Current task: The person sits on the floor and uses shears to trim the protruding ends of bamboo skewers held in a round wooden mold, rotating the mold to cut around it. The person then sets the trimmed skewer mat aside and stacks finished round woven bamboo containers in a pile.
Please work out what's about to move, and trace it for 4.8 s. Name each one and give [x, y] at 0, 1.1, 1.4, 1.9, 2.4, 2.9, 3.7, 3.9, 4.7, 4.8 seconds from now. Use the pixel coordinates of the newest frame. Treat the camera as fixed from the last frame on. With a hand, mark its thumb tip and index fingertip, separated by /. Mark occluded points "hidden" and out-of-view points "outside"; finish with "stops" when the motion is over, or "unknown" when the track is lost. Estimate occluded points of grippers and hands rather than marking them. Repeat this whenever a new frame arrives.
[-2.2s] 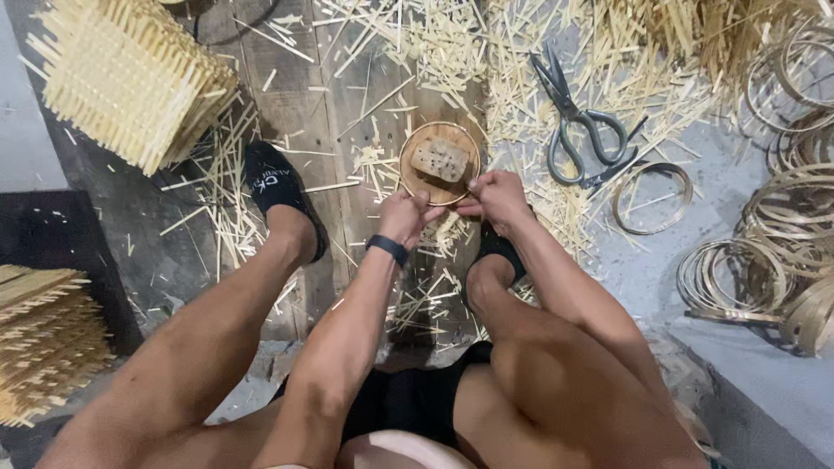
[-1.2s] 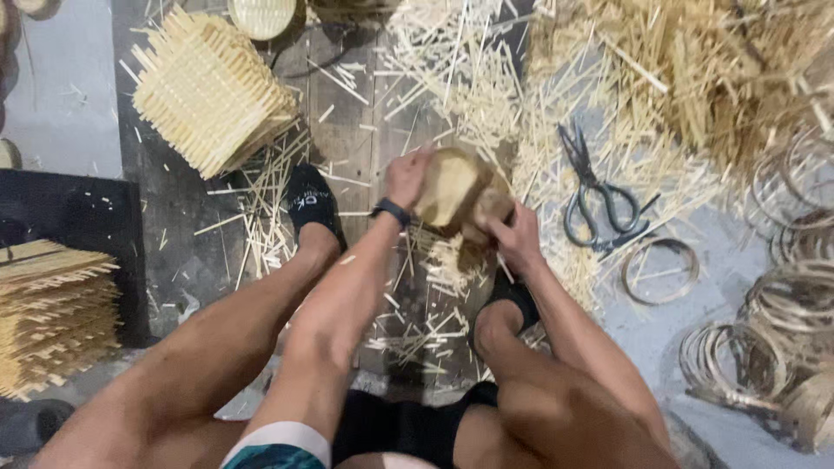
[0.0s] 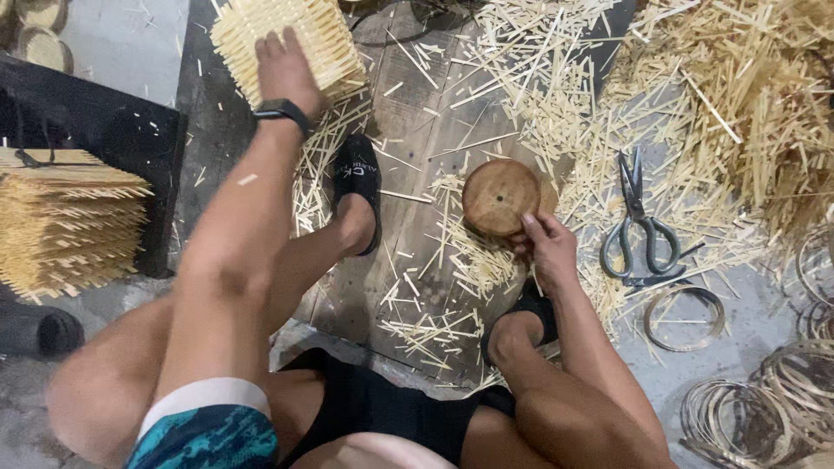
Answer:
woven bamboo mat: [284, 44] [498, 199] [489, 200] [497, 201] stops
thin bamboo ring: [684, 317] [684, 317] [684, 317] [693, 337] [740, 390] [659, 435] [516, 235] [503, 210] [502, 191] [486, 197]
black knotted strap: [652, 278] [652, 278] [652, 278] [652, 278] [667, 327] [682, 320] [704, 309] stops
left hand: [326, 85]/[288, 29] [461, 194]/[454, 179] [444, 201]/[442, 184] [416, 158]/[393, 139] [449, 150]/[438, 127] [570, 154]/[538, 236] [504, 134]/[481, 153] [479, 115]/[466, 141] [461, 141]/[467, 142] [462, 149]/[458, 147]
right hand: [527, 216]/[522, 215] [519, 215]/[532, 221] [551, 227]/[560, 220] [665, 350]/[664, 364] [763, 374]/[768, 377] [569, 264]/[581, 249] [587, 168]/[558, 187] [585, 184]/[555, 187] [552, 199]/[558, 188] [545, 202]/[548, 195]

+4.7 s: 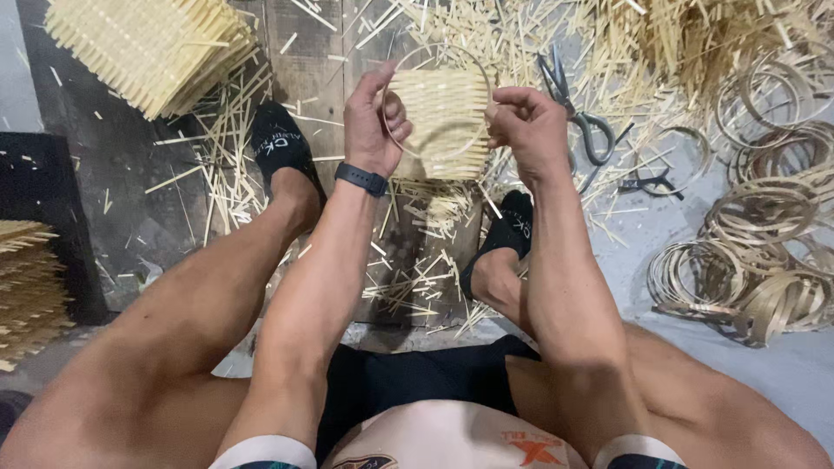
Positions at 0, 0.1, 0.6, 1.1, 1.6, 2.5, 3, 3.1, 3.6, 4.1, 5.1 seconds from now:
woven bamboo mat: [440, 122] [440, 122] [435, 124] [437, 127] [443, 114] [449, 102] [455, 118] [451, 122] [453, 121] [454, 126] [443, 122]
thin bamboo ring: [438, 102] [425, 117] [432, 128] [436, 135] [435, 122] [430, 104] [441, 116] [443, 121] [449, 120] [451, 125] [446, 120]
left hand: [386, 72]/[392, 73] [390, 82]/[386, 82] [390, 116]/[386, 108] [394, 125]/[392, 119] [390, 96]/[389, 98] [451, 59]/[453, 52] [453, 66]/[456, 63] [452, 76]/[452, 74] [453, 78]/[453, 75] [456, 76]/[455, 76] [420, 74]/[402, 65]
right hand: [490, 107]/[493, 96] [485, 115]/[487, 107] [473, 118]/[478, 110] [479, 119]/[480, 117] [481, 105]/[485, 103] [444, 146]/[439, 163] [436, 165]/[433, 183] [433, 166]/[431, 184] [431, 165]/[431, 181] [423, 165]/[429, 170] [424, 69]/[440, 76]

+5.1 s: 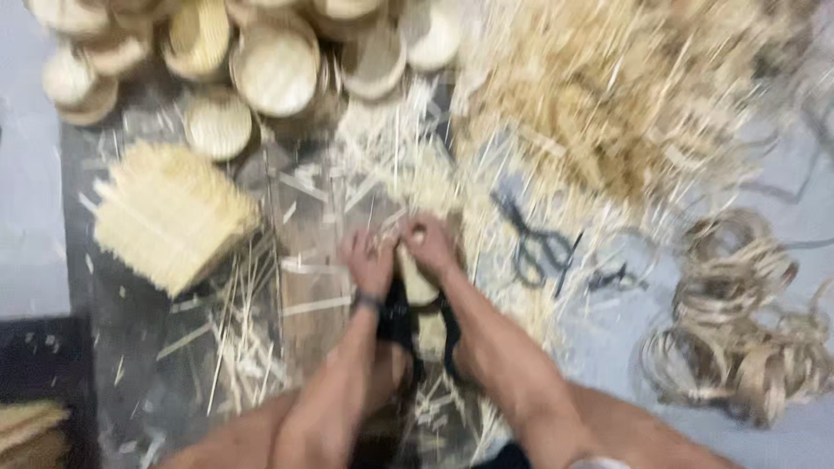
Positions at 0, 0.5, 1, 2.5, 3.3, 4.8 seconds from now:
round wooden mold: hidden hidden [420, 253] [443, 265] [437, 261] [435, 262]
large metal shears: [530, 240] [530, 240] [526, 239] [488, 269] [505, 262] [492, 258]
woven bamboo mat: [417, 264] [419, 258] [420, 257] [443, 265] [437, 261] [435, 262]
thin bamboo ring: [417, 270] [419, 262] hidden [443, 265] [437, 261] [435, 262]
left hand: [392, 232]/[378, 225] [401, 229]/[384, 214] [424, 288]/[424, 275] [454, 283]/[440, 255] [445, 279]/[426, 244] [450, 286]/[439, 247]
right hand: [395, 227]/[409, 229] [415, 212]/[419, 215] [556, 267]/[562, 258] [496, 289]/[521, 272] [507, 275]/[530, 257] [512, 265]/[518, 252]

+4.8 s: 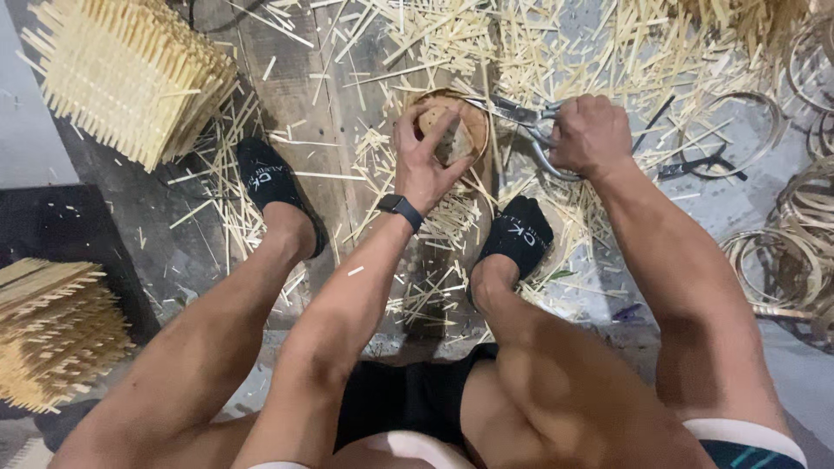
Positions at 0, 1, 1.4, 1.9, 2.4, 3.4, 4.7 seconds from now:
round wooden mold: [448, 129] [442, 126] [437, 125] [439, 128] [439, 133] [442, 161] [492, 126]
large metal shears: [534, 124] [522, 117] [520, 117] [524, 118] [590, 95] stops
woven bamboo mat: [448, 129] [441, 126] [436, 125] [439, 128] [438, 133] [442, 164] outside
thin bamboo ring: [448, 129] [441, 126] [436, 125] [439, 128] [438, 133] [442, 162] outside
left hand: [467, 162]/[453, 109] [448, 157]/[439, 103] [431, 161]/[453, 111] [448, 159]/[459, 130] [415, 101]/[417, 103] [409, 181]/[416, 170] outside
right hand: [559, 136]/[570, 117] [527, 140]/[563, 117] [539, 135]/[566, 114] [534, 143]/[562, 129] [573, 127]/[621, 92] [480, 166]/[482, 167] [514, 146]/[500, 126]

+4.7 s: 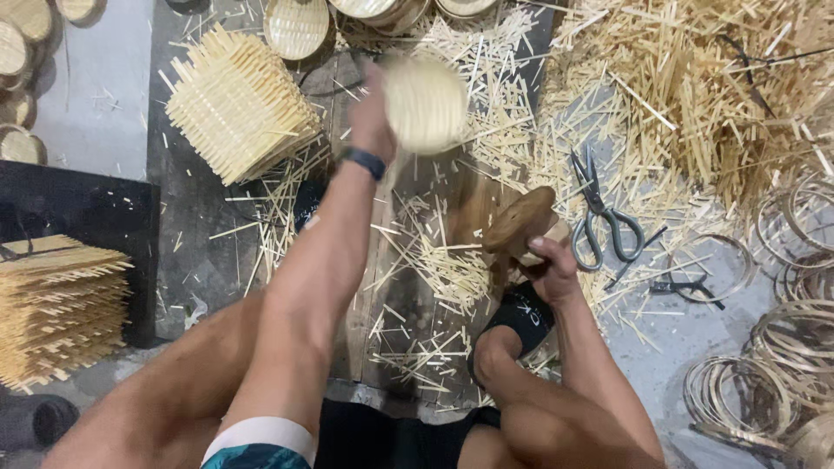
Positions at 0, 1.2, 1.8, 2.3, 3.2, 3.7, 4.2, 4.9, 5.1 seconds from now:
round wooden mold: [520, 224] [464, 214] [464, 213] hidden hidden hidden hidden hidden hidden
woven bamboo mat: [237, 104] [240, 106] [251, 112] [443, 185] [463, 231] stops
thin bamboo ring: [713, 267] [713, 267] [713, 267] [713, 267] [713, 267] [689, 301] [622, 278] [535, 305] [519, 229]
black knotted strap: [685, 288] [685, 288] [685, 288] [685, 288] [685, 288] [685, 292] [631, 289] [549, 284] [524, 283]
left hand: [364, 66]/[398, 81] [248, 136]/[239, 125] [221, 130]/[216, 140] [388, 182]/[389, 182] [397, 214]/[368, 187] [406, 197]/[392, 177] [586, 227]/[595, 244] [504, 195]/[520, 244] [451, 164]/[475, 191]
right hand: [538, 243]/[527, 226] [499, 227]/[492, 231] [507, 234]/[500, 237] [529, 213]/[509, 214] [656, 266]/[665, 264] [665, 306]/[669, 302] [629, 298]/[672, 280] [524, 247]/[540, 219] [608, 217]/[572, 226]

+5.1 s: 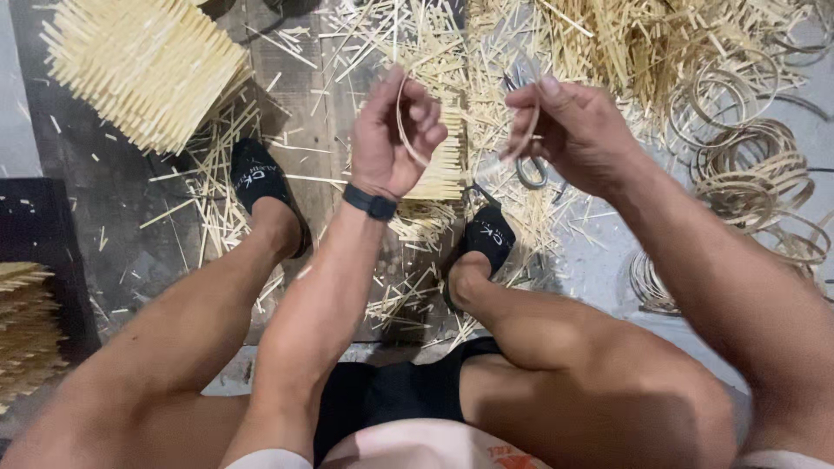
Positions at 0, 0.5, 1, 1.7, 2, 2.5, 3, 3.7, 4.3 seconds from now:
round wooden mold: hidden hidden hidden hidden hidden hidden hidden [428, 159] [415, 146]
thin bamboo ring: [468, 120] [423, 122] [410, 150] [409, 156] [410, 157] [416, 156] [417, 154] hidden hidden
left hand: [390, 63]/[420, 89] [378, 55]/[370, 83] [371, 146]/[367, 139] [373, 146]/[366, 139] [375, 148]/[369, 143] [422, 116]/[417, 113] [430, 107]/[414, 120] [422, 139]/[419, 122] [438, 154]/[406, 115]
right hand: [547, 78]/[516, 102] [469, 101]/[463, 104] [446, 144]/[452, 138] [446, 147]/[450, 145] [447, 151]/[451, 149] [408, 193]/[407, 214] [444, 135]/[445, 150] [623, 126]/[637, 125] [526, 176]/[532, 163]

